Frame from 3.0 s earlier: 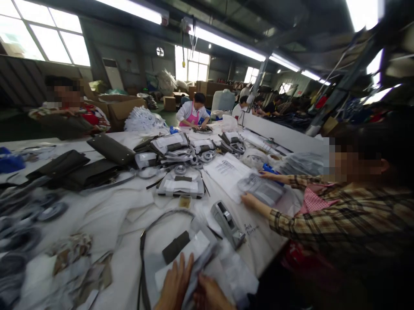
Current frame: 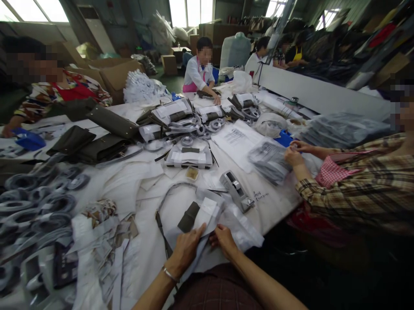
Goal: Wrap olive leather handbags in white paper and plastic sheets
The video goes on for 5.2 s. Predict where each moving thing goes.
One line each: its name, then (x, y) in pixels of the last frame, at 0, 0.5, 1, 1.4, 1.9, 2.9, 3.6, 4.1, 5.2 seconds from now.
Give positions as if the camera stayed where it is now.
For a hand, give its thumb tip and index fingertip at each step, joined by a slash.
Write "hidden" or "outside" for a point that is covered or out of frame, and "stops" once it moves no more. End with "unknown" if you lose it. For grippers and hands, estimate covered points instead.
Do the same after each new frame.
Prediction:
olive leather handbag wrapped in white paper: (196, 222) (197, 223) (193, 229) (197, 227) (198, 227) (197, 225) (197, 228) (186, 221) (183, 223)
translucent white wrapping strip: hidden hidden hidden hidden hidden hidden hidden (229, 210) (225, 229)
left hand: (193, 240)/(204, 224) (197, 251)/(201, 230) (191, 265)/(196, 260) (194, 273)/(178, 261) (190, 263)/(172, 260) (192, 252)/(184, 255) (190, 250)/(188, 233) (170, 266)/(167, 249) (171, 267)/(165, 256)
right hand: (211, 223)/(212, 229) (207, 238)/(209, 244) (196, 244)/(193, 242) (199, 250)/(191, 246) (200, 255)/(188, 253) (202, 248)/(188, 243) (193, 250)/(184, 242) (237, 233)/(231, 230) (227, 227)/(226, 229)

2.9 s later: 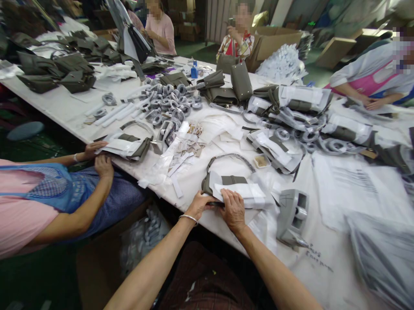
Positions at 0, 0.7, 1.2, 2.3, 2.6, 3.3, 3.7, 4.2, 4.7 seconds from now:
olive leather handbag wrapped in white paper: (234, 189) (235, 190) (231, 178) (228, 177) (228, 178) (227, 177) stops
translucent white wrapping strip: hidden hidden (267, 214) (253, 217) (253, 215) (251, 211) (249, 210) (220, 217) (194, 207)
left hand: (217, 197)/(210, 193) (219, 194)/(227, 184) (203, 185)/(210, 176) (202, 187)/(205, 178) stops
right hand: (223, 204)/(221, 190) (220, 197)/(220, 185) (256, 234)/(253, 225) (253, 220)/(249, 220) (252, 220)/(249, 222) (247, 217)/(247, 220) (247, 217)/(245, 219) (211, 242)/(206, 244) (218, 214)/(215, 200)

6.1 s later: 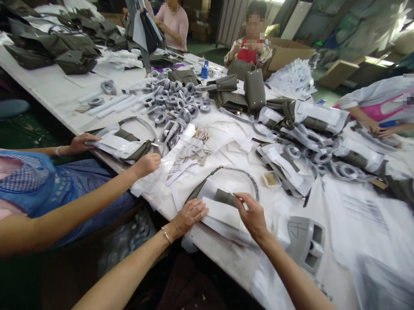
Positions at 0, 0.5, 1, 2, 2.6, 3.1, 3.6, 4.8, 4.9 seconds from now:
olive leather handbag wrapped in white paper: (228, 215) (226, 210) (232, 209) (234, 208) (234, 209) (235, 197) (227, 182) (236, 203) (236, 202)
translucent white wrapping strip: (190, 242) (190, 242) hidden hidden hidden hidden hidden (199, 238) (201, 238)
left hand: (200, 215)/(209, 211) (206, 208)/(213, 205) (210, 207)/(217, 202) (208, 211)/(216, 207) (206, 206)/(215, 202) (199, 203)/(205, 191) (198, 198)/(197, 185) (212, 211)/(219, 203) (214, 212)/(219, 204)
right hand: (237, 200)/(232, 195) (229, 181)/(231, 182) (212, 194)/(213, 197) (264, 183)/(266, 177) (276, 186)/(275, 184) unknown

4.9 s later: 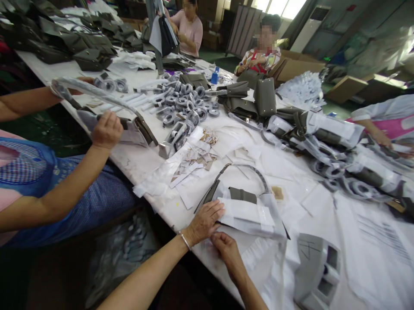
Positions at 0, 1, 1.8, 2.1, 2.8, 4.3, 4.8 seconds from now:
translucent white wrapping strip: (206, 251) (214, 245) (230, 225) (227, 211) (231, 212) (223, 207) (225, 201)
left hand: (219, 221)/(225, 213) (219, 216)/(224, 218) (219, 217)/(224, 219) (220, 222)/(224, 218) (225, 216)/(224, 219) (223, 215)/(224, 217) (223, 206)/(222, 212)
right hand: (210, 237)/(212, 242) (211, 246)/(213, 253) (233, 222)/(235, 234) (228, 205)/(230, 214) (225, 203)/(222, 206) (226, 206)/(227, 213) (227, 200)/(226, 206)

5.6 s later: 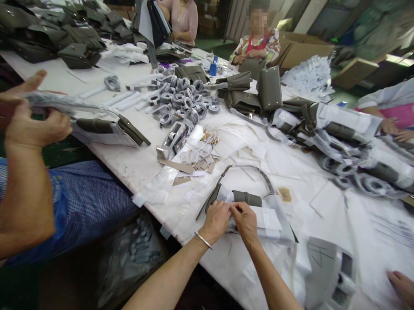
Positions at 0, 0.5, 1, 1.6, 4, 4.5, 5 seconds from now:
left hand: (228, 211)/(228, 213) (227, 210)/(226, 213) (224, 232)/(232, 223) (226, 229)/(232, 223) (227, 222)/(233, 218) (229, 223)/(231, 224) (232, 224)/(232, 224)

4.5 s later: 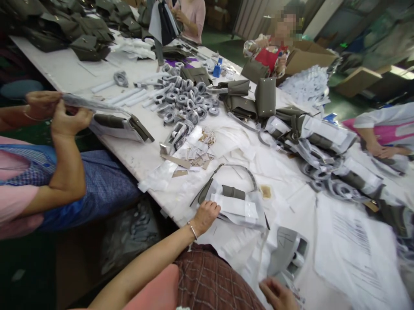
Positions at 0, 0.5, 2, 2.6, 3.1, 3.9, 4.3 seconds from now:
left hand: (216, 210)/(217, 211) (218, 211)/(218, 212) (218, 210)/(218, 211) (219, 209)/(218, 211) (219, 210)/(218, 211) (218, 211)/(221, 208) (205, 209)/(210, 204)
right hand: (259, 279)/(266, 293) (226, 204)/(226, 207) (222, 183)/(220, 179) (215, 188)/(216, 188) (221, 185)/(220, 187) (232, 190)/(231, 185) (230, 187)/(228, 186)

